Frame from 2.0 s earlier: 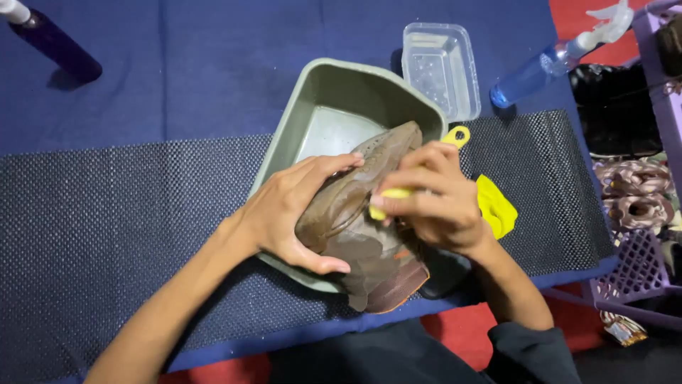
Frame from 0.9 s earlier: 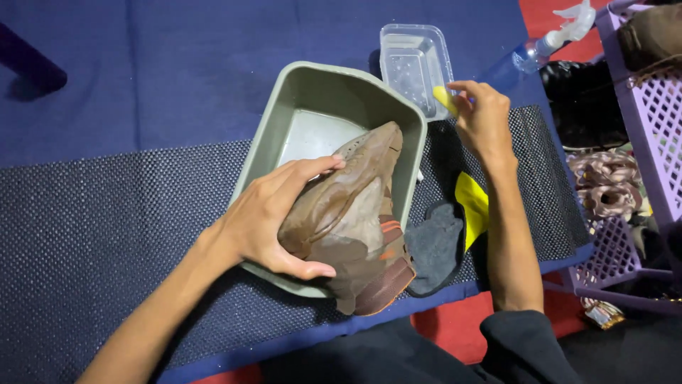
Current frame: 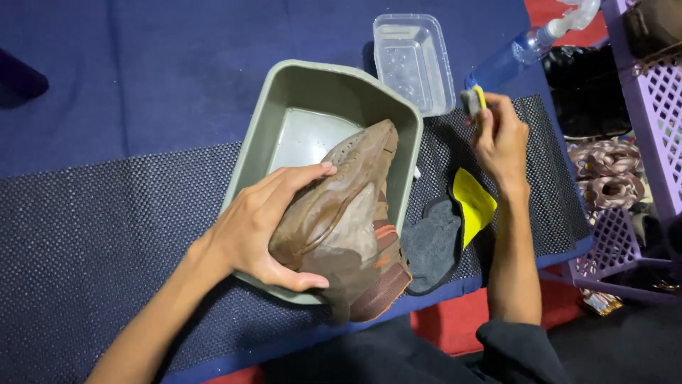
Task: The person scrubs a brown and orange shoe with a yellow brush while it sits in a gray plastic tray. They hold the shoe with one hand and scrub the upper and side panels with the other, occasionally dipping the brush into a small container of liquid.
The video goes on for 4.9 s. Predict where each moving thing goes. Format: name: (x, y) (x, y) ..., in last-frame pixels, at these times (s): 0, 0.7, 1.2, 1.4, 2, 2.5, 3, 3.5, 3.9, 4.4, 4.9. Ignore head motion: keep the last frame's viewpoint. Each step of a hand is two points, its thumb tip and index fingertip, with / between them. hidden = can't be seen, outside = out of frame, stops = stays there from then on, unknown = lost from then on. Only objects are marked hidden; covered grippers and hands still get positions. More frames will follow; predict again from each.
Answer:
brown and orange shoe: (341, 222) (346, 210) (348, 216) (347, 216) (332, 197) stops
yellow brush: (480, 107) (457, 155) (464, 159) (463, 160) (464, 161) (457, 161) (457, 160) (461, 160) (468, 155) (477, 155) (479, 151)
left hand: (325, 287)/(326, 171) (327, 291)/(331, 174) (325, 296)/(329, 177) (325, 296)/(329, 175) (290, 272)/(310, 145) (424, 141)/(432, 122) (423, 154)/(429, 141) (437, 137)/(433, 131) (449, 118)/(438, 126) (428, 92)/(433, 90) (432, 125)/(444, 125)
right hand: (484, 108)/(476, 97) (461, 140)/(455, 139) (450, 128)/(458, 118) (445, 125)/(448, 124) (456, 121)/(453, 124) (448, 153)/(460, 124) (441, 158)/(449, 149) (448, 156)/(454, 149) (456, 152)/(462, 144) (467, 155)/(470, 146) (465, 150)/(473, 140)

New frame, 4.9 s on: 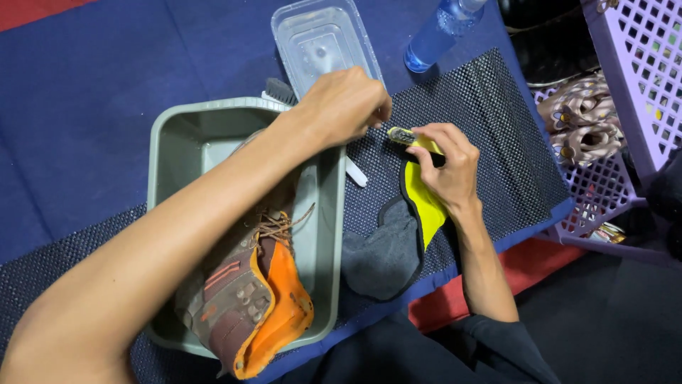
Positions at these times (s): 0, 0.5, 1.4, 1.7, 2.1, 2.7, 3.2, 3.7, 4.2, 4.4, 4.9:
left hand: (369, 122)/(382, 120) (398, 138)/(397, 131) (253, 88)/(267, 62) (262, 94)/(279, 46) (231, 53)/outside (262, 38)/(278, 16) (294, 94)/(306, 26) (305, 45)/(301, 2) (286, 70)/(277, 11) (274, 91)/(241, 14) (210, 75)/(235, 63)

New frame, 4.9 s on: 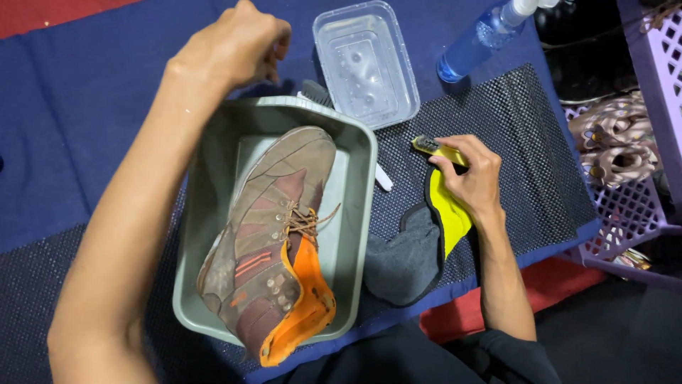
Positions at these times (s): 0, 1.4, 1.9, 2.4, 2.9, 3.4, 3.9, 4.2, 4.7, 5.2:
brown and orange shoe: (269, 241) (269, 241) (269, 241) (272, 235) (277, 234) (275, 232) (276, 233) (277, 233) (275, 246) (277, 262)
blue spray bottle: (491, 33) (491, 33) (491, 33) (491, 33) (491, 33) (530, 68) (489, 152) (501, 133) (496, 93) (462, 104)
left hand: (251, 73)/(275, 63) (185, 148)/(182, 105) (221, 321)/(175, 278) (288, 346)/(186, 266) (300, 343)/(201, 255) (293, 353)/(211, 254) (298, 353)/(209, 254) (301, 347)/(213, 258) (312, 339)/(213, 283) (276, 350)/(194, 282)
right hand: (431, 156)/(438, 142) (431, 156)/(443, 130) (461, 117)/(475, 92) (424, 168)/(439, 123) (493, 28)/outside (512, 29)/(518, 14) (442, 149)/(453, 145) (483, 124)/(457, 86) (492, 49)/(496, 54) (452, 135)/(475, 110)

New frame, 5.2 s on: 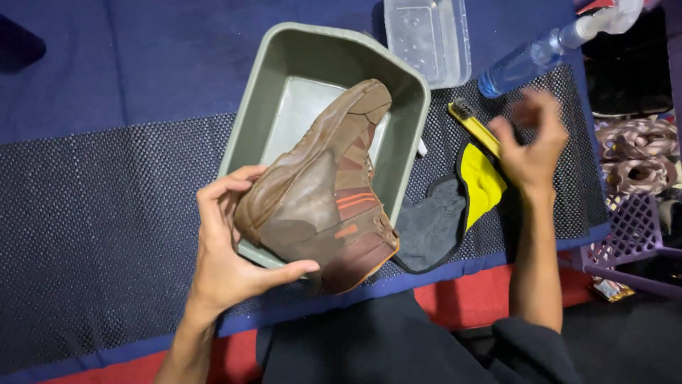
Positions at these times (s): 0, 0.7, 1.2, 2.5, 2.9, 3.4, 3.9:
yellow brush: (477, 128) (504, 125) (399, 203) (383, 230) (390, 216) (400, 216) (401, 225)
left hand: (313, 271)/(245, 187) (300, 265)/(289, 152) (305, 266)/(287, 151) (304, 268)/(285, 155) (305, 270)/(286, 155) (303, 268)/(284, 154) (298, 269)/(281, 153)
right hand: (492, 115)/(521, 92) (495, 130)/(506, 117) (401, 210)/(377, 203) (383, 233)/(361, 240) (391, 217)/(369, 230) (398, 216)/(383, 230) (405, 224)/(379, 233)

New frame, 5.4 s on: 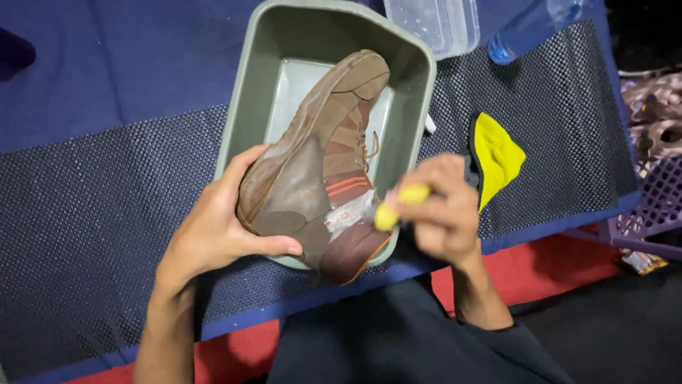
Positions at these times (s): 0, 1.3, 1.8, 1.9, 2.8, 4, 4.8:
brown and orange shoe: (317, 173) (294, 162) (291, 161) (292, 159) (297, 160) stops
yellow brush: (410, 196) (400, 170) (386, 171) (387, 172) (356, 158) (366, 166) (387, 189)
left hand: (299, 252)/(272, 147) (346, 234)/(353, 220) (330, 262)/(351, 234) (331, 253)/(348, 234) (332, 243)/(351, 237) (319, 256)/(357, 242) (330, 257)/(352, 242)
right hand: (407, 200)/(388, 213) (396, 173)/(380, 147) (389, 179)/(365, 201) (388, 178)/(368, 204) (349, 177)/(334, 192) (359, 179)/(342, 197) (390, 205)/(358, 213)

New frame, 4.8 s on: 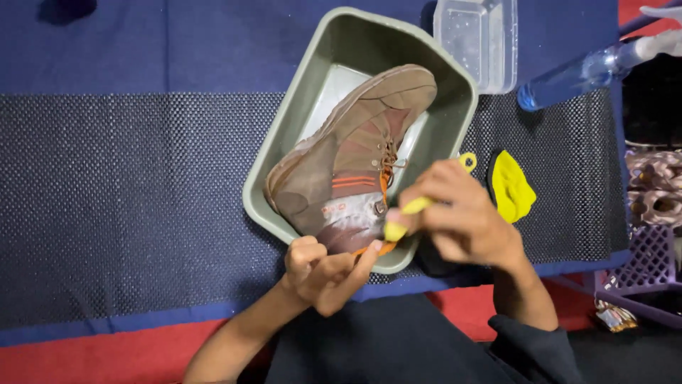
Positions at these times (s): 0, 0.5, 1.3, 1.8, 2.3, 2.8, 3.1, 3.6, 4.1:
yellow brush: (424, 201) (429, 179) (413, 174) (408, 169) (413, 155) (407, 168) (408, 162) (405, 176) (412, 151)
left hand: (359, 255)/(379, 245) (364, 256)/(380, 229) (369, 246)/(369, 238) (367, 247)/(368, 235) (367, 248)/(370, 239) (363, 245)/(370, 236) (363, 248)/(371, 240) (352, 232)/(376, 235) (350, 230)/(377, 230)
right hand: (425, 215)/(390, 219) (420, 184)/(409, 207) (407, 204)/(393, 226) (423, 206)/(403, 218) (420, 185)/(405, 200) (413, 202)/(404, 217) (408, 190)/(407, 204) (388, 201)/(367, 217) (395, 164)/(376, 182)

